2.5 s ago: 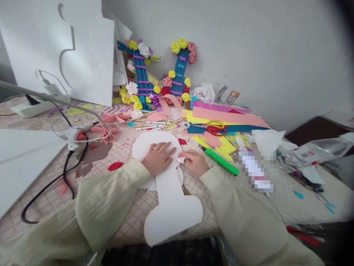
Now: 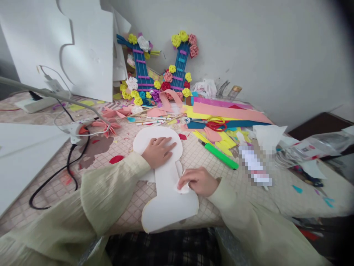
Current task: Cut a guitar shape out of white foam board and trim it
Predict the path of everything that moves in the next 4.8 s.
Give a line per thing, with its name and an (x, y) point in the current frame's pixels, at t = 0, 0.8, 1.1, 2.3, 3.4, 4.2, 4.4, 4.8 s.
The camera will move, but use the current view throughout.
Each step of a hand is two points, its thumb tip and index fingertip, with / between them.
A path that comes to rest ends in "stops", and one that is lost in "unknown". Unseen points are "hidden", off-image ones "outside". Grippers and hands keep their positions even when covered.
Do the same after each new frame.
white foam board guitar cutout: (166, 177) (167, 178) (166, 178) (160, 163) (162, 165) stops
white tissue: (184, 187) (181, 173) (179, 171) (190, 167) (194, 170) (190, 166) (190, 165) (196, 166)
left hand: (171, 152)/(177, 144) (171, 152)/(176, 144) (171, 152)/(176, 144) (166, 180)/(169, 150) (167, 181)/(172, 152) stops
right hand: (191, 179)/(177, 185) (189, 172)/(176, 173) (186, 168)/(174, 170) (187, 175)/(178, 173) (186, 188)/(178, 180) (178, 185)/(174, 179) (183, 188)/(178, 179) (188, 189)/(183, 181)

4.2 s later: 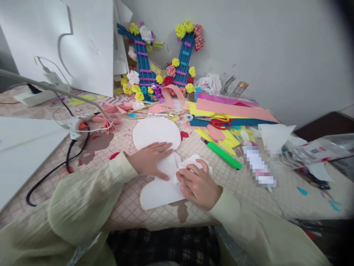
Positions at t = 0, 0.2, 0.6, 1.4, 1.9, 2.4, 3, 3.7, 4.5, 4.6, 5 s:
white foam board guitar cutout: (163, 164) (163, 164) (164, 164) hidden hidden (166, 164) (165, 161) (165, 161) (165, 160) (165, 159) (163, 157)
white tissue: (191, 165) (191, 164) (198, 165) (209, 170) (208, 173) (209, 183) (217, 179) (213, 179) (220, 189) (227, 190) (240, 189)
right hand: (179, 184)/(175, 178) (184, 187)/(179, 178) (189, 188)/(184, 180) (202, 189)/(193, 179) (196, 196)/(189, 184) (190, 211)/(187, 196) (219, 192)/(212, 186) (196, 190)/(191, 193) (233, 195)/(224, 195) (244, 197)/(236, 198) (268, 196)/(256, 190)

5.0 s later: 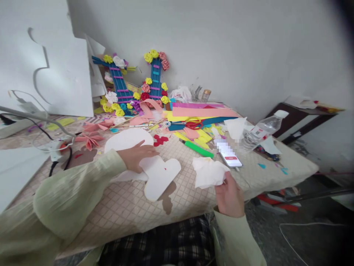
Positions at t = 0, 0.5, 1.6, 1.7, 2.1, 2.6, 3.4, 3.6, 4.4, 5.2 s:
white foam board guitar cutout: (147, 160) (142, 162) (139, 164) stops
white tissue: (209, 172) (192, 158) (177, 163) (177, 163) (177, 163) (173, 159) (186, 164) (190, 164) (183, 161) (184, 159)
left hand: (140, 169)/(159, 155) (152, 171)/(159, 156) (151, 173)/(161, 161) (150, 173)/(161, 162) stops
right hand: (227, 171)/(220, 169) (190, 169)/(185, 169) (175, 181)/(166, 175) (174, 180)/(166, 174) (175, 182)/(166, 176) (171, 179)/(163, 175) (185, 185)/(176, 178) (188, 184)/(179, 176) (179, 176)/(182, 172) (180, 177)/(181, 172)

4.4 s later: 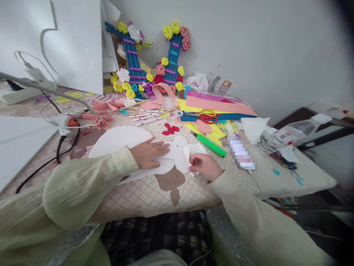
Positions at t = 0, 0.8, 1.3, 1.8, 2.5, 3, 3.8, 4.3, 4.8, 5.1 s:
white foam board guitar cutout: (146, 151) (147, 150) (148, 150) (147, 149) (148, 149) (147, 149) (147, 147) (148, 147) (153, 143) (153, 144)
white tissue: (194, 154) (194, 153) (187, 153) (187, 151) (188, 153) (188, 151) (184, 152) (187, 149) (187, 152) (217, 119)
left hand: (156, 164)/(170, 151) (157, 163)/(171, 151) (157, 164)/(170, 151) (157, 166)/(171, 151) (157, 164)/(170, 151) (158, 160)/(170, 150) (164, 146)/(170, 143) (167, 143)/(170, 144) (159, 146)/(166, 140) (152, 147)/(158, 140)
right hand: (188, 170)/(191, 165) (189, 171)/(191, 166) (178, 170)/(182, 167) (175, 166)/(182, 164) (175, 165)/(184, 166) (174, 158)/(182, 158) (170, 156)/(178, 156) (177, 154)/(187, 154) (198, 129)/(197, 134) (225, 108)/(226, 100)

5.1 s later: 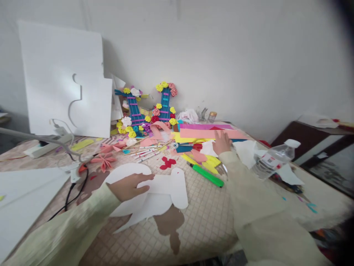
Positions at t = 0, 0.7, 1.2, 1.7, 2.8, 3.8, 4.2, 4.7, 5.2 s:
white foam board guitar cutout: (150, 185) (149, 181) (159, 198) (164, 163) (148, 156) (156, 161) (158, 162) (158, 162) (155, 161)
green utility knife: (207, 175) (207, 175) (207, 175) (207, 175) (182, 169) (184, 176) (184, 178) (184, 179) (181, 179)
left hand: (149, 188)/(155, 179) (154, 193)/(166, 170) (145, 204)/(165, 180) (165, 176)/(168, 170) (151, 162)/(151, 162) (160, 167)/(159, 166) (161, 168)/(161, 166) (161, 169)/(161, 167) (158, 167)/(157, 167)
right hand: (211, 141)/(210, 134) (196, 185)/(192, 183) (206, 206)/(196, 196) (188, 189)/(186, 182) (181, 157)/(178, 167) (180, 170)/(178, 176) (181, 172)/(178, 178) (181, 173)/(177, 179) (179, 175)/(175, 178)

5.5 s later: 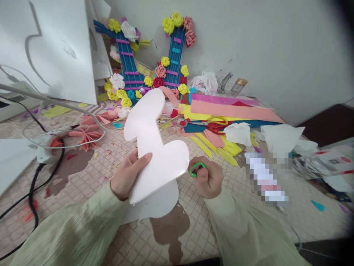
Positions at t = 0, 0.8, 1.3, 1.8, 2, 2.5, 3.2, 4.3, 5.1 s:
white foam board guitar cutout: (152, 144) (159, 150) (159, 150) (156, 147) (154, 146) (153, 147) (157, 147) (152, 144) (148, 140)
green utility knife: (196, 168) (197, 173) (198, 177) (196, 173) (195, 171) (195, 169) (197, 171) (197, 172) (206, 160)
left hand: (156, 157)/(155, 151) (163, 164)/(162, 160) (163, 163)/(163, 160) (160, 160)/(158, 159) (159, 160)/(157, 155) (159, 159)/(157, 154) (162, 163)/(161, 154) (159, 158)/(156, 151) (150, 164)/(149, 135)
right hand: (200, 169)/(189, 171) (199, 177)/(187, 177) (198, 181)/(190, 183) (198, 175)/(188, 174) (194, 174)/(187, 174) (195, 172)/(187, 172) (199, 170)/(189, 174) (202, 173)/(191, 178) (200, 148)/(200, 150)

